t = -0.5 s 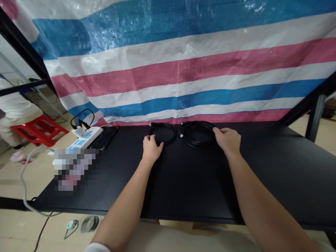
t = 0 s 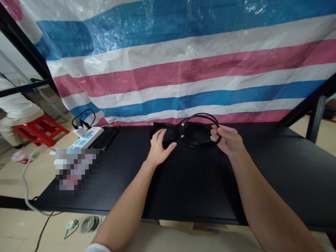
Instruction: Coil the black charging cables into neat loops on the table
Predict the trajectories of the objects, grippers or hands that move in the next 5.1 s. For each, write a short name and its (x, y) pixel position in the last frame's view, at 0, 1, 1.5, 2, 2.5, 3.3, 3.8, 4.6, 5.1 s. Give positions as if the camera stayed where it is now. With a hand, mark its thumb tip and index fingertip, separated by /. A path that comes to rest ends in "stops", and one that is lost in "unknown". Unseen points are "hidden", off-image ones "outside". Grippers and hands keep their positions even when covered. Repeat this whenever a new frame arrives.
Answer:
black charging cable: (200, 129) (176, 123) (180, 128) (186, 118) (185, 122) (173, 127) (181, 135) (161, 128) (162, 133)
left hand: (173, 143)/(168, 131) (134, 130)/(134, 134) (124, 133)/(124, 135) (123, 131)/(124, 134) (140, 127)/(140, 132) (155, 137)/(158, 140) (163, 141)/(163, 139) (150, 135)/(145, 135) (156, 140)/(153, 138)
right hand: (211, 128)/(214, 127) (219, 133)/(221, 133) (225, 122)/(234, 125) (227, 117)/(229, 125) (197, 133)/(214, 130) (200, 146)/(190, 143) (194, 127)/(199, 140) (170, 130)/(170, 135) (170, 132)/(171, 126)

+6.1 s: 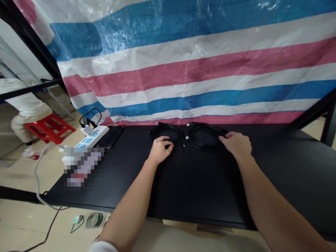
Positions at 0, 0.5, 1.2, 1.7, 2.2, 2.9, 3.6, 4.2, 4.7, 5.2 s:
black charging cable: (205, 136) (210, 132) (199, 129) (193, 130) (194, 130) (197, 127) (204, 127) (206, 132) (184, 131) (163, 131)
left hand: (172, 146)/(175, 146) (164, 135)/(162, 129) (162, 136)/(165, 135) (156, 126)/(155, 138) (142, 125)/(147, 136) (154, 126)/(155, 138) (167, 133)/(167, 145) (178, 139)/(175, 150) (171, 134)/(170, 136) (152, 137)/(151, 130)
right hand: (218, 138)/(220, 137) (223, 125)/(227, 128) (230, 126)/(228, 125) (225, 138)/(225, 136) (224, 130)/(241, 127) (213, 127)/(222, 132) (207, 130)/(219, 136) (214, 130)/(225, 139) (191, 128)/(193, 139) (174, 131)/(175, 133)

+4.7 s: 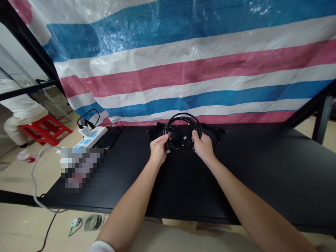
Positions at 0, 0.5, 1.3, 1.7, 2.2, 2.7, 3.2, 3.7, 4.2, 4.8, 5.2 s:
black charging cable: (182, 131) (161, 131) (164, 134) (169, 134) stops
black charging cable: (209, 134) (209, 134) (209, 134) (209, 134) (207, 134) (211, 129) (209, 134) (198, 143) (195, 146) (193, 125) (193, 126)
left hand: (170, 134)/(169, 136) (151, 137)/(150, 130) (167, 146)/(175, 144) (170, 143)/(173, 137) (167, 140)/(166, 132) (167, 139)/(165, 131) (183, 143)/(183, 140) (159, 129)/(156, 144) (154, 126)/(156, 141) (137, 130)/(141, 134) (147, 127)/(150, 133)
right hand: (189, 128)/(191, 139) (173, 131)/(174, 133) (178, 134)/(175, 132) (212, 131)/(210, 129) (217, 133)/(216, 134) (222, 122)/(225, 127) (214, 126)/(216, 133) (221, 133)/(218, 130) (214, 139)/(211, 139) (233, 122)/(235, 125) (209, 127)/(218, 130)

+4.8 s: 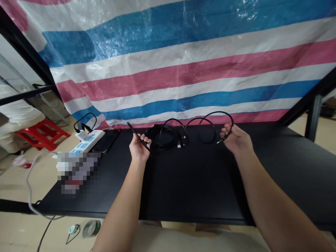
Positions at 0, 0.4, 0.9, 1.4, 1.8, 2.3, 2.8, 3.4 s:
black charging cable: (186, 127) (186, 128) (190, 129) (185, 141) (174, 141) (166, 135) (161, 137) (171, 139)
left hand: (134, 132)/(138, 136) (144, 129)/(147, 136) (157, 130)/(158, 139) (166, 134)/(164, 143) (156, 133)/(155, 139) (152, 134)/(150, 131) (157, 141)/(154, 136) (161, 142)/(159, 139)
right hand: (228, 122)/(230, 126) (204, 128)/(214, 130) (198, 129)/(211, 131) (206, 131)/(206, 143) (182, 136)/(186, 142) (177, 131)/(177, 139) (169, 131)/(171, 128) (175, 146)/(180, 145)

